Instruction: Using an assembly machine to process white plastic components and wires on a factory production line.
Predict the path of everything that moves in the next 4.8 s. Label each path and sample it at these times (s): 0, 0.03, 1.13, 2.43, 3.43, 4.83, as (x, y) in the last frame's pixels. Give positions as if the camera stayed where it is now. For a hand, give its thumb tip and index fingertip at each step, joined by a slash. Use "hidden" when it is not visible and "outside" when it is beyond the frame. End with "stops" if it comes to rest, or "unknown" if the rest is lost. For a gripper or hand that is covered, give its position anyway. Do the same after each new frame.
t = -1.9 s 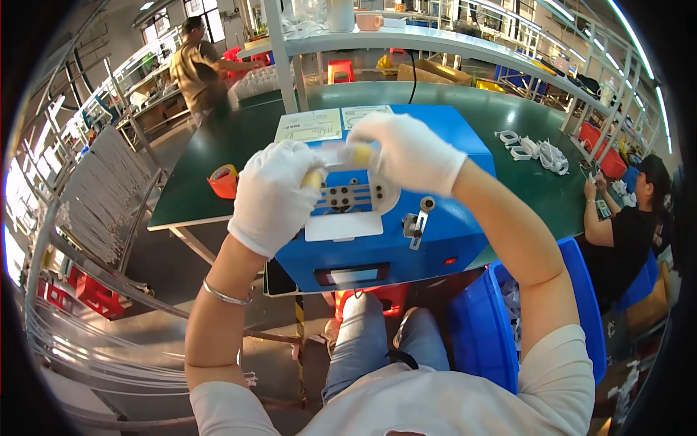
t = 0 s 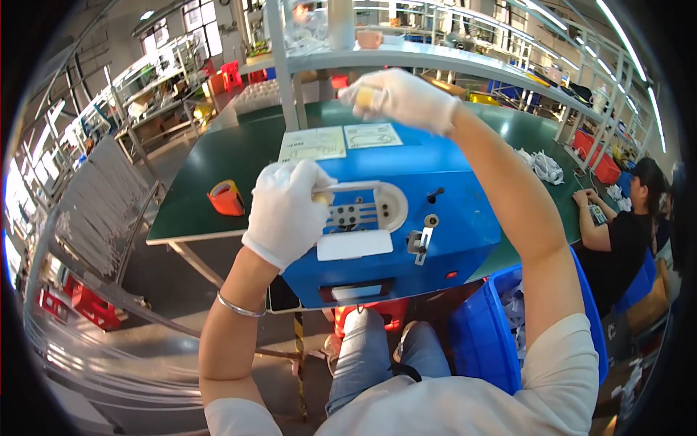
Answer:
coiled white cable with cardboard holder: (355, 214) (358, 212) (338, 215) (440, 132) (533, 209) (533, 209)
left hand: (318, 193)/(318, 186) (320, 192)/(320, 183) (287, 232)/(281, 210) (374, 348)/(384, 326) (373, 317)/(357, 313) (367, 309)/(355, 308)
right hand: (358, 91)/(356, 98) (353, 107)/(348, 116) (358, 210)/(346, 191) (469, 126)/(458, 116) (478, 301)/(489, 286) (533, 329)/(538, 323)

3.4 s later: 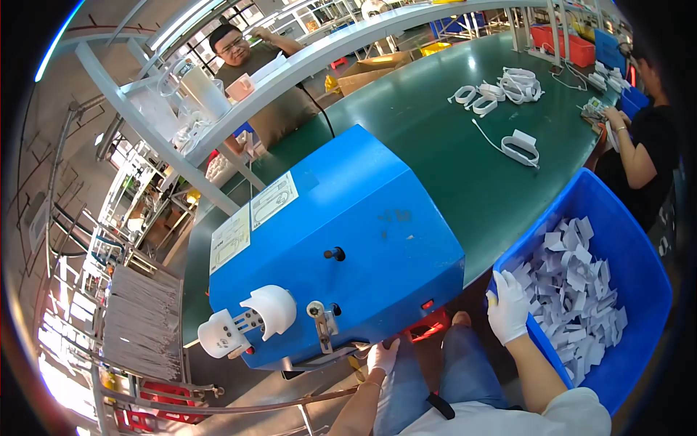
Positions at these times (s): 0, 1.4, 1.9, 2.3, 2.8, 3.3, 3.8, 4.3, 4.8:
white folded cardboard holder: hidden hidden (579, 257) (544, 288) (328, 361) (235, 328) stops
left hand: (397, 341)/(383, 340) (391, 333)/(381, 335) (399, 340)/(395, 331) (467, 340)/(470, 316) (281, 371)/(262, 345) (203, 328)/(196, 311) (253, 346)/(269, 336) (235, 379)/(230, 370) outside
right hand: (490, 296)/(496, 274) (572, 290)/(577, 277) (589, 264)/(589, 256) (533, 290)/(525, 271) (385, 311)/(377, 299) (264, 308)/(264, 280) (244, 300)/(241, 267) (238, 290)/(226, 268) (236, 342)/(216, 329)

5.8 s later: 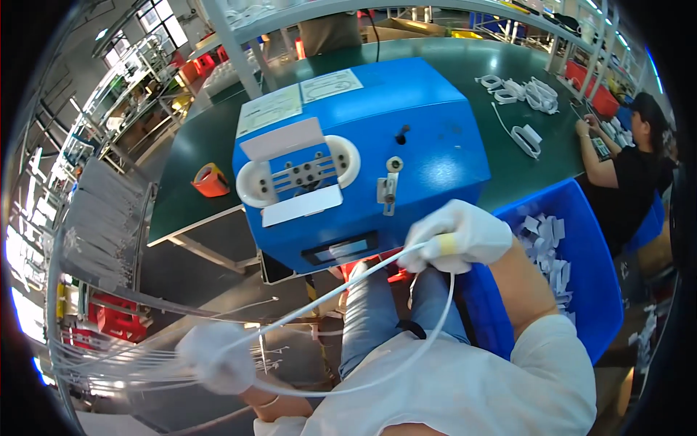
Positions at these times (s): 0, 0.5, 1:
long white cable: (354, 283) (428, 293) (357, 216)
left hand: (204, 355)/(204, 348) (312, 313)/(330, 314) (251, 223)/(256, 224)
right hand: (430, 245)/(408, 241) (519, 213)/(512, 187) (471, 212)/(471, 215)

